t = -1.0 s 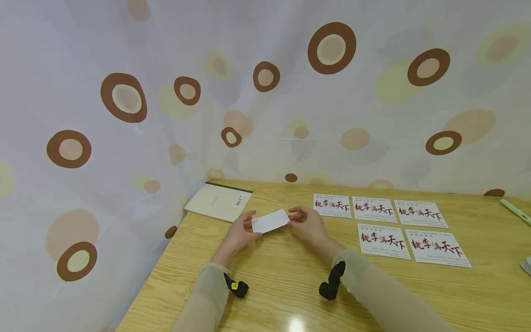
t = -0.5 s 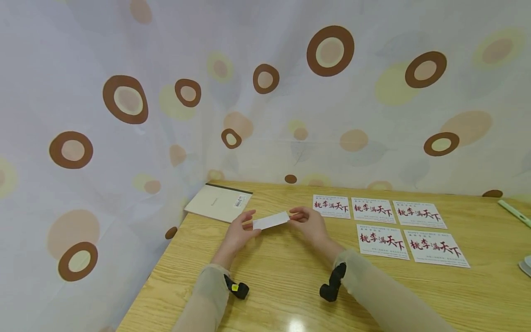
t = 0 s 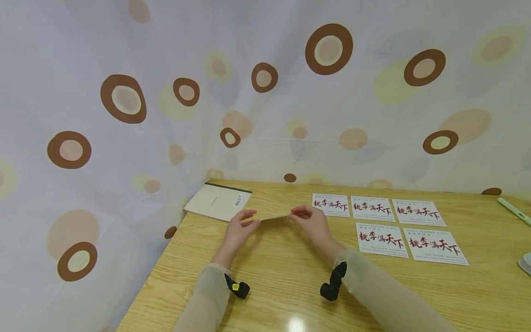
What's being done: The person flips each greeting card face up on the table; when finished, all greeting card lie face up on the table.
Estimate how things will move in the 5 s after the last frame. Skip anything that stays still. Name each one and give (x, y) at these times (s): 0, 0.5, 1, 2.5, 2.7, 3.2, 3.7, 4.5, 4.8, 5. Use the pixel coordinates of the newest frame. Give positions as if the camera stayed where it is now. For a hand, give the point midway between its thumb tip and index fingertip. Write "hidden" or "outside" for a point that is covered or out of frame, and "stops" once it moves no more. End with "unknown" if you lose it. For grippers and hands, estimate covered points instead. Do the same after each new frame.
white greeting card with red calligraphy: (272, 218) (272, 217) (272, 216) (277, 216) (278, 216) (283, 218) (292, 220) (304, 222) (310, 221) (314, 222)
left hand: (265, 214) (262, 215) (258, 212) (263, 208) (264, 209) (270, 209) (278, 213) (290, 214) (296, 214) (299, 214)
right hand: (295, 212) (296, 212) (295, 211) (301, 211) (303, 210) (308, 211) (316, 213) (327, 215) (333, 214) (337, 215)

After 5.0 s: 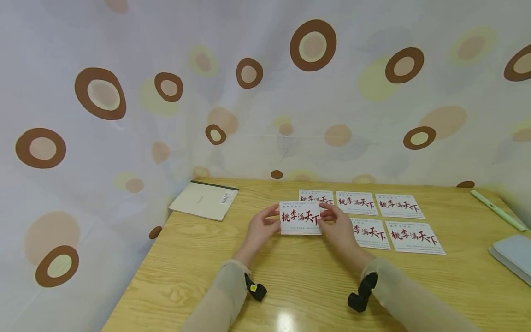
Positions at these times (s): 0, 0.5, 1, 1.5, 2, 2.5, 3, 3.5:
white greeting card with red calligraphy: (300, 218) (307, 220) (312, 222) (316, 224) stops
left hand: (286, 211) (293, 215) (297, 216) (302, 216) stops
right hand: (323, 211) (328, 212) (333, 216) (338, 218) (340, 219) stops

